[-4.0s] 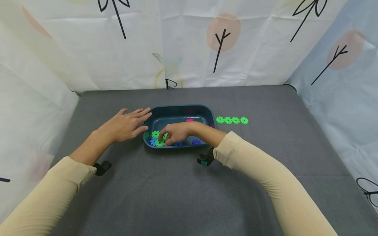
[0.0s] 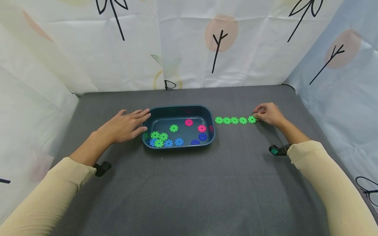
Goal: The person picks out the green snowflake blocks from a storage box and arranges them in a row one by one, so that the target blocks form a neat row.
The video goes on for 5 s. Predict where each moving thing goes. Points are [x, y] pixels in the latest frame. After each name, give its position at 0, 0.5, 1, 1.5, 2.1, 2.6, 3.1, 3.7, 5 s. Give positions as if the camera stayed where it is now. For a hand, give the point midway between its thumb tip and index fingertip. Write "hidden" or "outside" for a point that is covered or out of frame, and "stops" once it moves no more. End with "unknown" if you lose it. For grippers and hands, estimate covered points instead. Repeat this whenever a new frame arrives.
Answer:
green snowflake block: [174, 128] [174, 128] [174, 128] [174, 128] [174, 128] [174, 128] [172, 130] [174, 142] hidden
right hand: [254, 114] [254, 115] [254, 115] [237, 100] [192, 101] [172, 113] [167, 122] [166, 134] [164, 142]

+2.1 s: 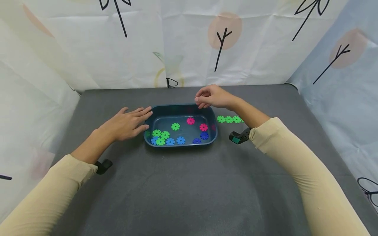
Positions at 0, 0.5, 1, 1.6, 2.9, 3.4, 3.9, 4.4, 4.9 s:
green snowflake block: [175, 127] [175, 127] [174, 129] [176, 141] hidden [187, 140] [212, 126] [240, 113] [260, 118]
right hand: [194, 100] [174, 112] [170, 121] [168, 133] [167, 141] [182, 136] [209, 120] [243, 108] [263, 112]

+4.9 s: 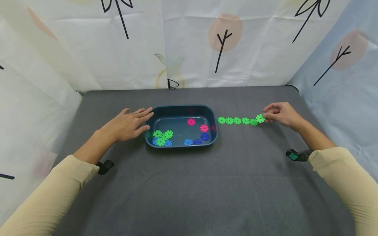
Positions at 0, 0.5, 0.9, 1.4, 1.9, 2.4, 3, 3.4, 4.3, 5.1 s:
right hand: [263, 113] [266, 120] [266, 120] [265, 121] [264, 117] [242, 105] [192, 108] [171, 116] [164, 132] [167, 143]

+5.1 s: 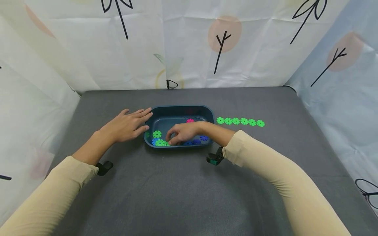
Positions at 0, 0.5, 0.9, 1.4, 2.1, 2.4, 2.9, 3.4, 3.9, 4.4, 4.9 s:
green snowflake block: hidden hidden [181, 144] [195, 139] [231, 124] [249, 122] [266, 123] stops
right hand: [166, 143] [171, 143] [176, 140] [189, 134] [228, 117] [247, 115] [266, 117] [270, 118] [271, 117] [258, 106] [230, 99]

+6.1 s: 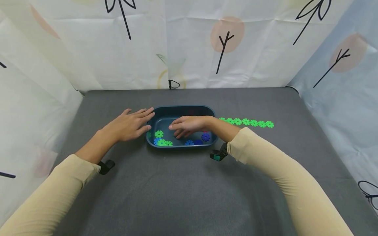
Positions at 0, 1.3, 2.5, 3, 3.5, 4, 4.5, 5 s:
green snowflake block: [169, 144] hidden [173, 141] [198, 134] [242, 118] [268, 115] [279, 121] [279, 124]
right hand: [169, 128] [159, 142] [173, 139] [197, 131] [243, 112] [271, 110] [281, 119] [281, 122]

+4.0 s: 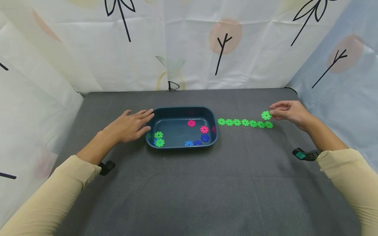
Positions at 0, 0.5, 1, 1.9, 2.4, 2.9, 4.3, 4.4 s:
green snowflake block: [266, 115] [278, 122] [277, 124] stops
right hand: [269, 111] [280, 119] [280, 122] [250, 108] [206, 103] [170, 118] [155, 139] [155, 140]

